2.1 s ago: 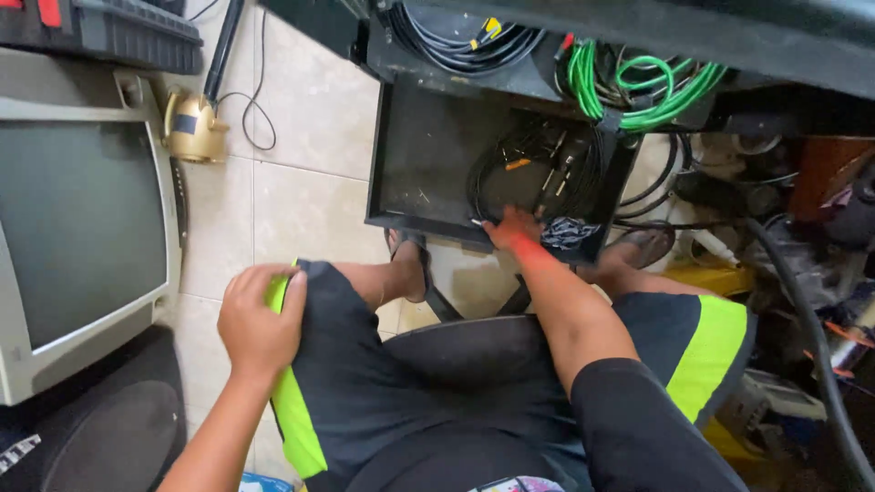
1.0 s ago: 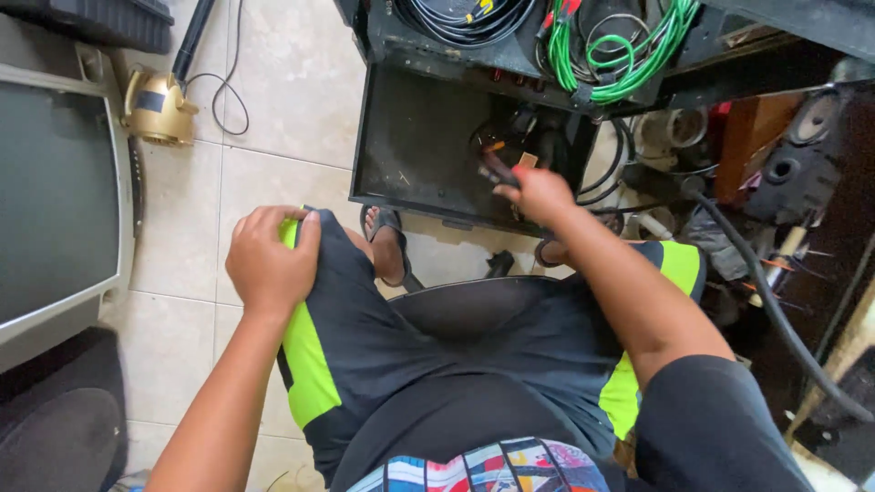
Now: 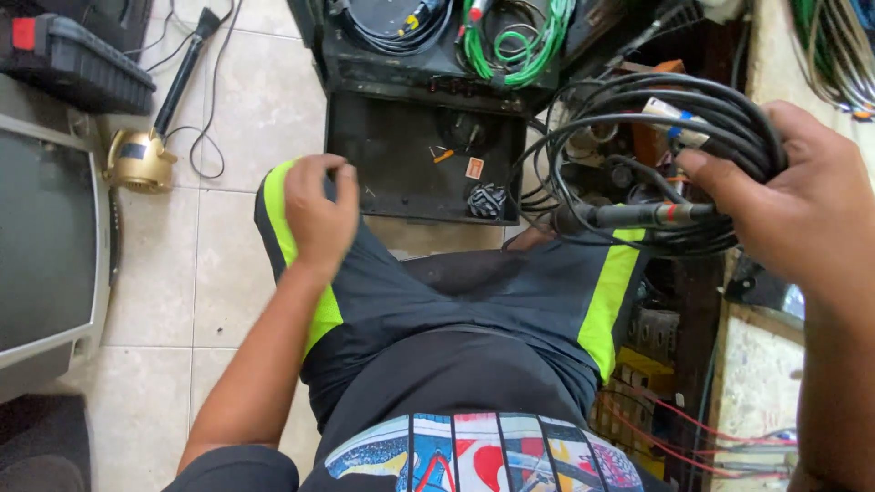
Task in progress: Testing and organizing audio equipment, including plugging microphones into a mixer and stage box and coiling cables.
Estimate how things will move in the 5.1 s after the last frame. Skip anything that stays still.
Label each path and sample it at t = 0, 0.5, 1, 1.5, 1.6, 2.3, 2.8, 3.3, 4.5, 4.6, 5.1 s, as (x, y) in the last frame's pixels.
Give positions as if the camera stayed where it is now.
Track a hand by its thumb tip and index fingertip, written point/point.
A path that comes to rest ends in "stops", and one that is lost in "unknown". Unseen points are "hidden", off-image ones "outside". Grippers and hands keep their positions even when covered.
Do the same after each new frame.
microphone with coiled black XLR cable: (654, 178) (636, 272) (589, 302) (596, 295) (592, 298) (517, 241) (544, 206) (589, 221) (632, 207) (632, 206) (623, 170)
left hand: (348, 172)/(347, 171) (634, 359)/(652, 320) (587, 381)/(597, 361) (553, 295)/(530, 312) (559, 289)/(529, 312) (551, 237)/(536, 252) (539, 199)/(547, 223) (604, 219)/(573, 203) (648, 220)/(631, 231) (634, 212)/(623, 220) (608, 169)/(613, 188)
right hand: (684, 157)/(708, 151) (708, 285)/(707, 302) (655, 337)/(676, 316) (681, 311)/(686, 298) (672, 313)/(677, 306) (608, 309)/(637, 289) (596, 285)/(618, 273) (595, 209)/(591, 211) (646, 260)/(662, 206) (643, 275)/(664, 211) (656, 296)/(692, 252)

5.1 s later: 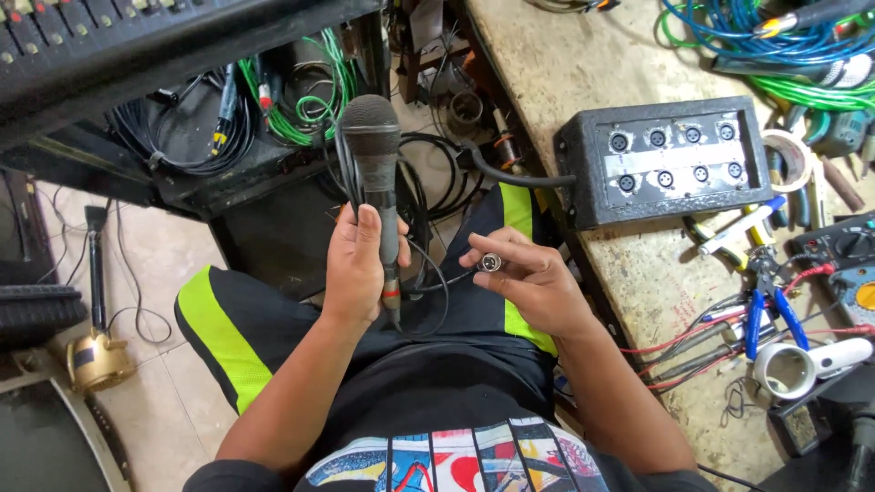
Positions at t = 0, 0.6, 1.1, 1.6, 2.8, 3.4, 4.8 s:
microphone with coiled black XLR cable: (377, 198) (450, 206) (409, 191) (393, 176) (385, 178) (415, 185) (314, 234)
left hand: (363, 206)/(389, 212) (440, 199)/(470, 195) (390, 175)/(427, 174) (376, 165)/(407, 162) (380, 168)/(397, 165) (432, 191)/(427, 186) (337, 251)/(344, 227)
right hand: (477, 280)/(477, 230) (608, 243)/(664, 199) (624, 222)/(664, 210) (520, 296)/(533, 282) (506, 307)/(506, 257) (538, 329)/(543, 282) (693, 137)/(684, 127)

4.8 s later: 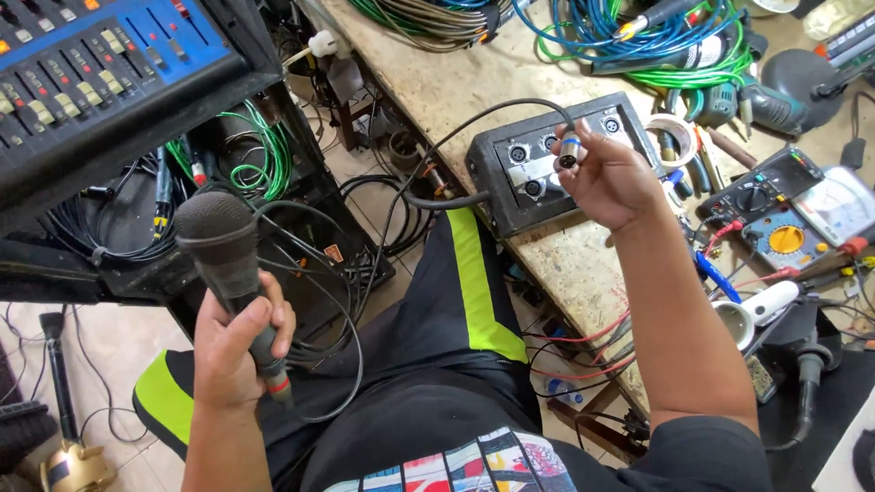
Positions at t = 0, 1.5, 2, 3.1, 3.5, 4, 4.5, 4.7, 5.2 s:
microphone with coiled black XLR cable: (243, 294) (349, 285) (354, 289) (349, 292) (344, 291) (346, 291) (362, 284) (379, 323) (389, 358)
left hand: (265, 306)/(271, 281) (334, 288)/(356, 289) (348, 298)/(357, 307) (342, 304)/(352, 304) (336, 304)/(348, 304) (338, 303)/(351, 303) (356, 310)/(363, 302) (363, 382)/(360, 345) outside/(357, 474)
right hand: (580, 135)/(571, 128) (579, 134)/(565, 131) (581, 132)/(561, 136) (545, 128)/(528, 123) (540, 134)/(522, 132) (549, 138)/(520, 139) (556, 139)/(524, 137) (547, 141)/(527, 126) (542, 140)/(538, 121)

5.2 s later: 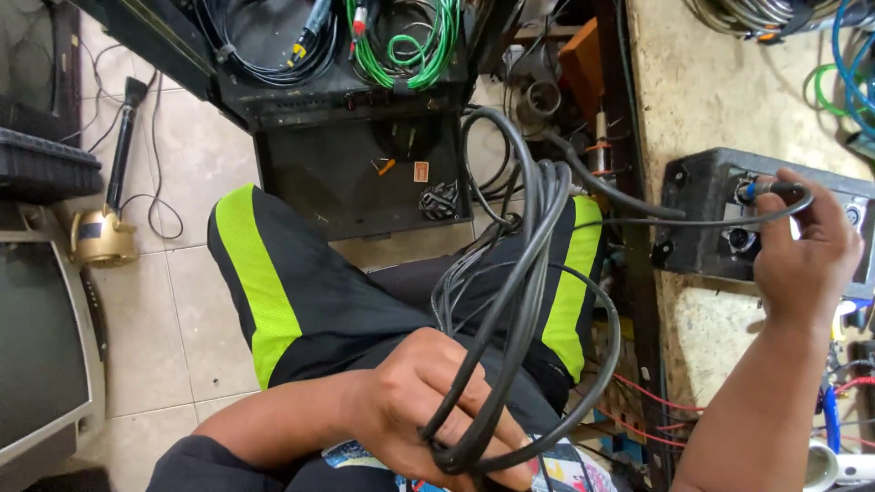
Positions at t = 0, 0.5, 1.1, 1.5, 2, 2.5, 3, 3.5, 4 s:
microphone with coiled black XLR cable: (509, 335) (505, 331) (473, 356) (489, 375) (436, 205) (472, 248) (488, 315) (521, 371) (534, 369)
left hand: outside/(518, 478) (483, 455)/(521, 472) (479, 449)/(529, 462) (475, 457)/(522, 453) (428, 208)/(444, 194) (484, 303)/(472, 247) (508, 392)/(519, 345) (541, 466)/(584, 459) (564, 455)/(581, 444)
right hand: (769, 196)/(783, 173) (767, 196)/(780, 178) (767, 195)/(781, 179) (798, 207)/(811, 176) (812, 164)/(769, 174) (760, 200)/(784, 178) (763, 189)/(767, 180) (752, 189)/(758, 183) (781, 179)/(775, 174)

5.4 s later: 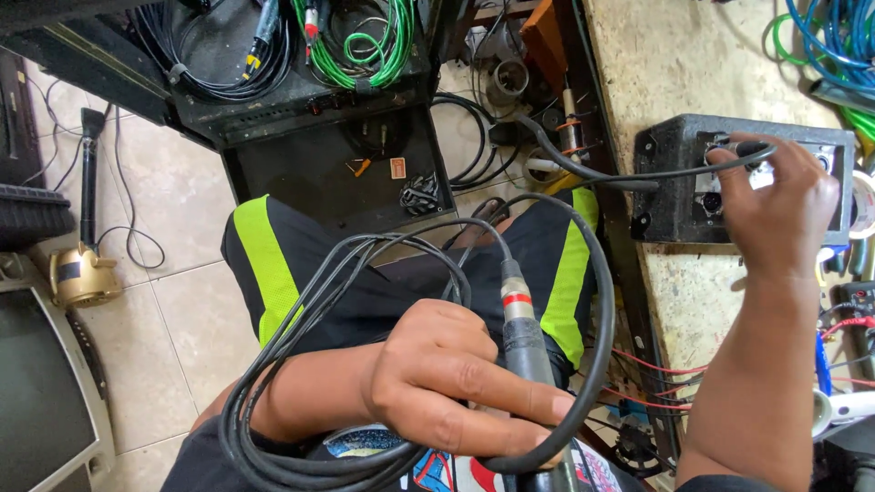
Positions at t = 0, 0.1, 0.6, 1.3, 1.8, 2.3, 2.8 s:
microphone with coiled black XLR cable: (525, 358) (526, 357) (532, 352) (532, 355) (527, 358) (516, 305) (535, 299)
left hand: (516, 443)/(543, 434) (522, 438)/(546, 429) (556, 433)/(558, 410) (534, 432)/(563, 426) (533, 432)/(556, 424) (522, 445)/(522, 429) (484, 465)/(529, 449)
right hand: (715, 149)/(736, 141) (715, 152)/(735, 140) (728, 150)/(732, 149) (756, 145)/(748, 147) (728, 148)/(729, 149) (713, 162)/(731, 138) (717, 157)/(733, 140)

